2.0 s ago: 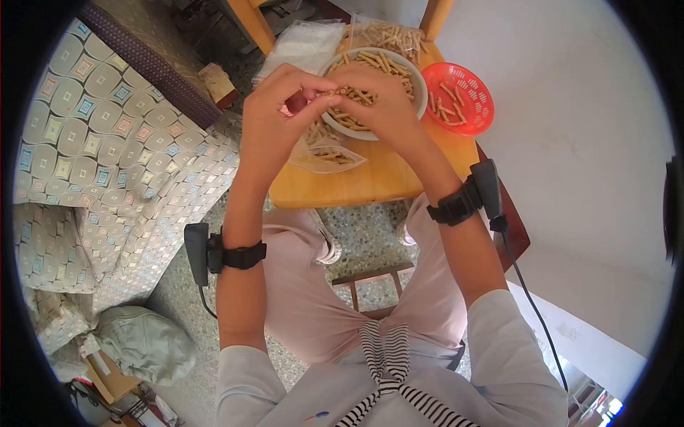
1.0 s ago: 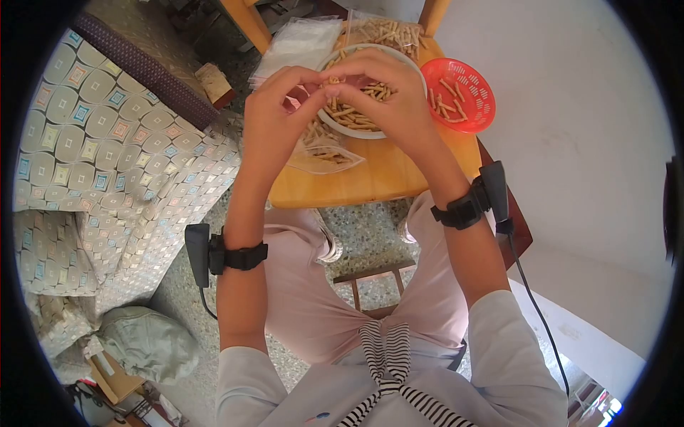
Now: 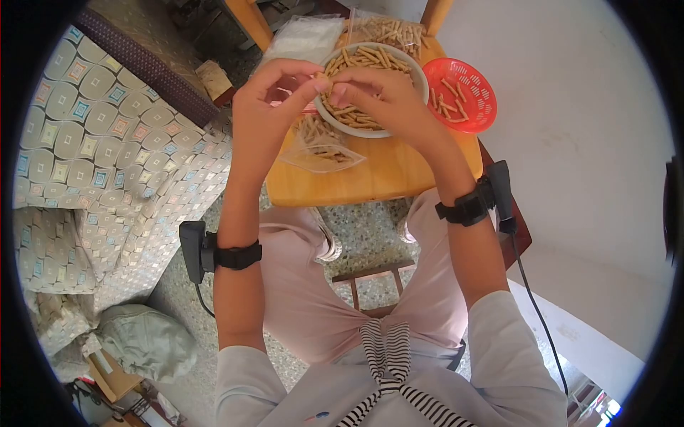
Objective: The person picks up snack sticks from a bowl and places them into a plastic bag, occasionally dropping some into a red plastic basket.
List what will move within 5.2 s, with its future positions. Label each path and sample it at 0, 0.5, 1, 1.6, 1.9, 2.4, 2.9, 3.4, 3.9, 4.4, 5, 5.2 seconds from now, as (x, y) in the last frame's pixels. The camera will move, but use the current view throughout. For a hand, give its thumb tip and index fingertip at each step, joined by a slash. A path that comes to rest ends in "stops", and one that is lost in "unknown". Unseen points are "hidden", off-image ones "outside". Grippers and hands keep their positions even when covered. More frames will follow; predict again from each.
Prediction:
tan snack stick: hidden hidden hidden (337, 68) (317, 78) (334, 87) (328, 79) (324, 73) hidden hidden hidden hidden
tan snack stick: hidden hidden hidden hidden hidden hidden hidden hidden hidden (344, 62) (342, 77) (336, 83)
left hand: (322, 83)/(318, 73) (325, 167)/(331, 156) (309, 121)/(327, 112) (310, 113)/(316, 94) (309, 86)/(304, 72) (333, 94)/(332, 78) (319, 89)/(319, 74) (307, 85)/(309, 74) (337, 130)/(338, 120) (317, 90)/(314, 74) (336, 91)/(335, 77) (340, 93)/(334, 78)
right hand: (339, 91)/(331, 88) (361, 116)/(359, 101) (352, 116)/(354, 108) (345, 77)/(353, 71) (327, 87)/(329, 73) (328, 96)/(324, 80) (340, 84)/(335, 71) (340, 83)/(337, 68) (366, 95)/(365, 81) (350, 71)/(351, 60) (335, 87)/(334, 75) (337, 86)/(338, 73)

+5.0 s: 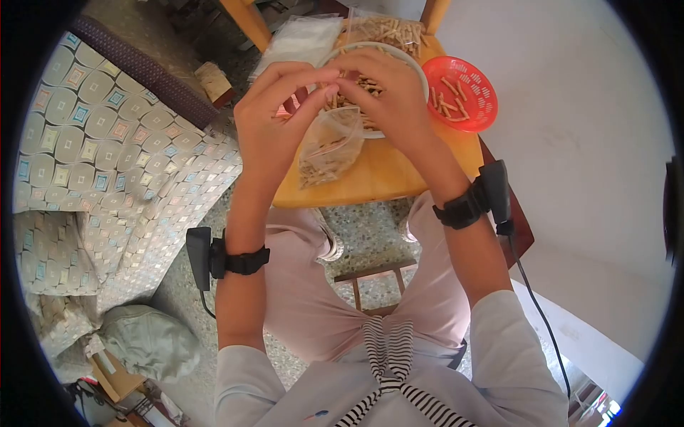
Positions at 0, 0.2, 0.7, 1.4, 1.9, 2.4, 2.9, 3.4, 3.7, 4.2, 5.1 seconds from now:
tan snack stick: (339, 78) (333, 84) (332, 78) (325, 87) (315, 80) hidden hidden hidden hidden hidden hidden
tan snack stick: hidden hidden hidden hidden hidden hidden hidden hidden (356, 65) (348, 61) (348, 83)
left hand: (333, 92)/(332, 78) (336, 94)/(330, 79) (324, 94)/(322, 78) (336, 97)/(329, 83) (304, 90)/(296, 77) (336, 132)/(334, 119) (330, 118)/(327, 110) (330, 92)/(334, 64) (329, 90)/(329, 69) (335, 81)/(340, 63) (342, 92)/(345, 77)
right hand: (332, 88)/(331, 76) (334, 87)/(335, 74) (334, 87)/(337, 73) (332, 99)/(330, 83) (328, 91)/(329, 79) (360, 79)/(356, 73) (383, 103)/(372, 91) (368, 106)/(368, 102) (360, 75)/(360, 73) (353, 72)/(352, 59) (335, 95)/(338, 83)

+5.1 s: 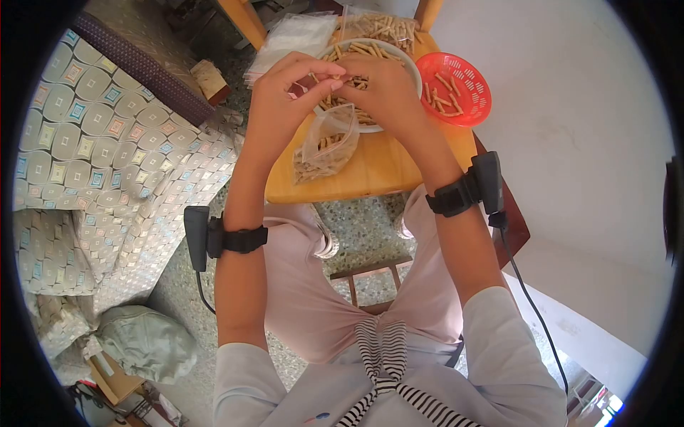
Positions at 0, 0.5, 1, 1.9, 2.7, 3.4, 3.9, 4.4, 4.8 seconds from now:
tan snack stick: (342, 78) (329, 71) (328, 63) hidden hidden hidden hidden hidden hidden
tan snack stick: hidden hidden hidden hidden (337, 59) (328, 62) (322, 66) (319, 70) hidden
left hand: (336, 87)/(338, 72) (324, 86)/(322, 75) (312, 74)/(310, 65) (345, 142)/(348, 135) (328, 91)/(326, 74) (321, 68)/(317, 57) (325, 68)/(317, 61) (335, 80)/(328, 66) (321, 110)/(319, 102)
right hand: (329, 90)/(332, 78) (339, 75)/(344, 64) (342, 65)/(345, 58) (370, 110)/(368, 95) (346, 70)/(347, 61) (341, 66)/(342, 55) (331, 84)/(328, 75) (327, 80)/(327, 68) (349, 83)/(346, 77)

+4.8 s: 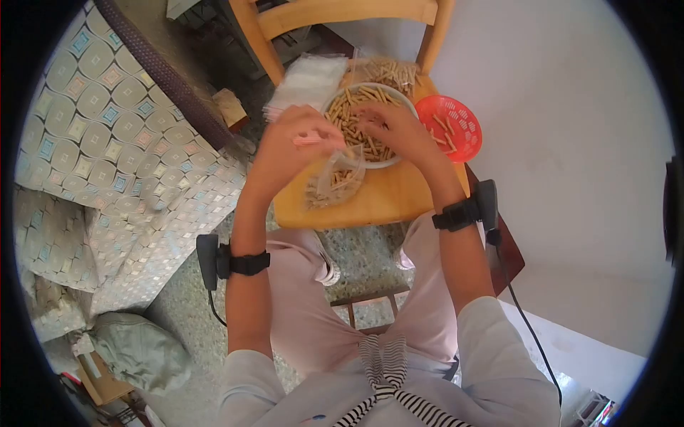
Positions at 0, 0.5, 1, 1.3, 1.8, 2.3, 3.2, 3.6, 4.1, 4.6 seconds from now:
tan snack stick: hidden hidden hidden hidden (353, 107) (363, 105) (370, 130) (383, 129) (371, 98) (366, 99)
left hand: (334, 147)/(333, 140) (342, 145)/(342, 126) (343, 139)/(347, 123) (345, 137)/(346, 122) (354, 126)/(349, 114) (362, 115)/(354, 105) (360, 129)/(360, 121) (383, 133)/(384, 120) (363, 103)/(363, 96) (356, 106)/(356, 97)
right hand: (358, 125)/(355, 118) (388, 141)/(374, 139) (391, 141)/(382, 140) (380, 134)/(375, 128) (360, 117)/(361, 103) (364, 114)/(365, 101) (379, 141)/(377, 132) (373, 138)/(372, 129) (383, 109)/(385, 99) (372, 110)/(372, 98)

